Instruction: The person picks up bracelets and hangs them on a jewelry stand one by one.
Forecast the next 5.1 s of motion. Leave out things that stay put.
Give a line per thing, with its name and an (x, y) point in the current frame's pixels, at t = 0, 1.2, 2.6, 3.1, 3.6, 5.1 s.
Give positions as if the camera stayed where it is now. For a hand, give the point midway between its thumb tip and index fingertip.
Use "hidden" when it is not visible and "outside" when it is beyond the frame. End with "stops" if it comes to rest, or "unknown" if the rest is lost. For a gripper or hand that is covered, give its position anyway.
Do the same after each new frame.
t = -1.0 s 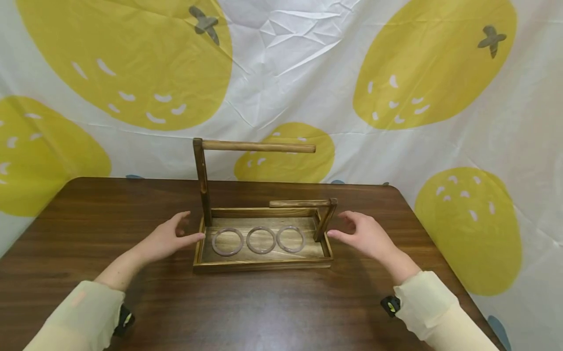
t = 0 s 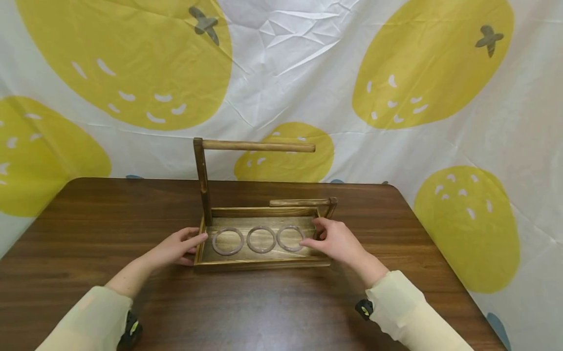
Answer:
translucent pale purple bangle: (290, 239) (290, 239) (290, 239) (290, 240) (293, 237) (302, 228)
right hand: (308, 228) (287, 231) (289, 234) (290, 232) (291, 233) (301, 221)

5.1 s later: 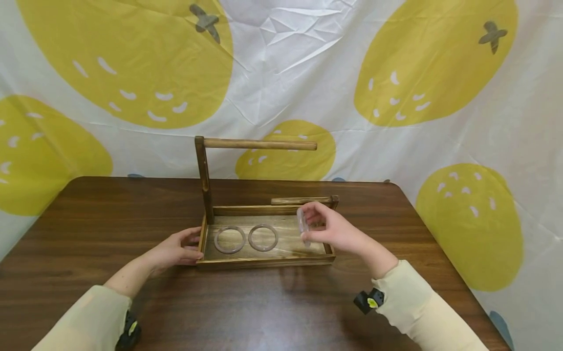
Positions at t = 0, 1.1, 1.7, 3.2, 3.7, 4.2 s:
translucent pale purple bangle: (304, 226) (317, 198) (322, 179) (318, 148) (316, 144) (314, 142)
right hand: (303, 219) (318, 191) (323, 174) (318, 145) (316, 141) (312, 139)

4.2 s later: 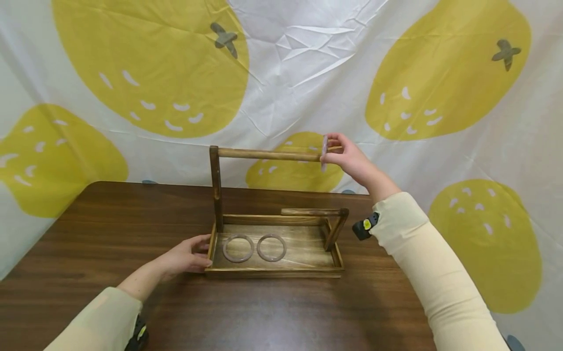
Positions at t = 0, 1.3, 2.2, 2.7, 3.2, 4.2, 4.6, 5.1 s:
translucent pale purple bangle: (325, 153) (309, 148) (291, 145) (281, 146) (268, 147) (258, 156) (257, 160) (256, 162)
right hand: (323, 150) (308, 147) (292, 145) (282, 146) (270, 147) (260, 155) (260, 158) (259, 161)

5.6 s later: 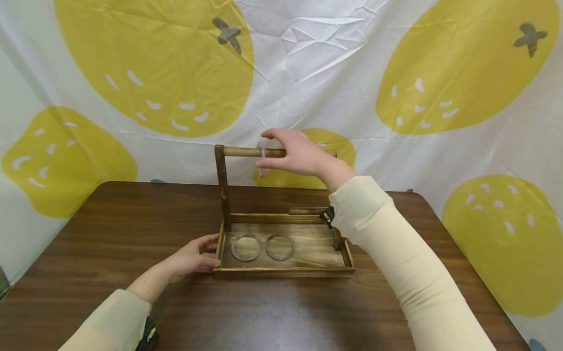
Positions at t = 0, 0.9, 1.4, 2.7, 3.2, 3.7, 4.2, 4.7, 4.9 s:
right hand: (264, 150) (286, 159) (281, 188) (263, 245) (269, 242) (275, 239) (274, 239) stops

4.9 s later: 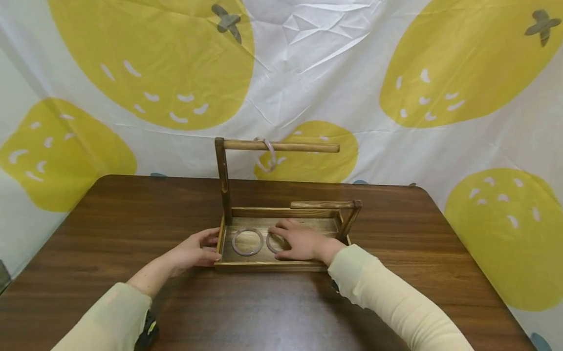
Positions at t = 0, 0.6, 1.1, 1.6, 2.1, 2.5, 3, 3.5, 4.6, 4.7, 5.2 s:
translucent pale purple bangle: (281, 242) (281, 242) (279, 241) (278, 241) (275, 241) (273, 240) (271, 239) (268, 232) (281, 202) (283, 200) (294, 194)
right hand: (275, 238) (275, 237) (276, 236) (274, 235) (274, 236) (272, 236) (269, 237) (267, 230) (282, 200) (284, 198) (295, 189)

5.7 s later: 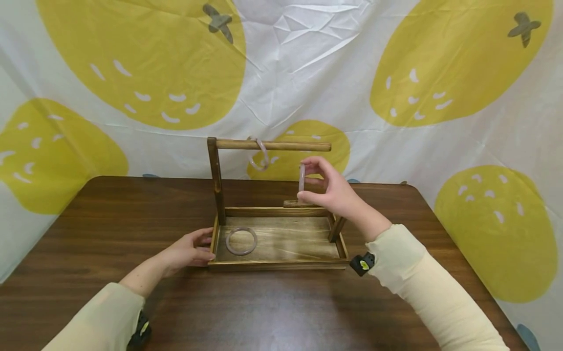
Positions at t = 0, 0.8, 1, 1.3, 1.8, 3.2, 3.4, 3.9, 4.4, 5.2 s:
translucent pale purple bangle: (302, 183) (324, 177) (330, 174) (334, 169) (334, 160) (328, 146) (327, 145) (322, 143) (315, 140) (299, 139)
right hand: (302, 178) (324, 172) (329, 169) (334, 163) (334, 154) (325, 145) (325, 143) (321, 142) (313, 140) (298, 141)

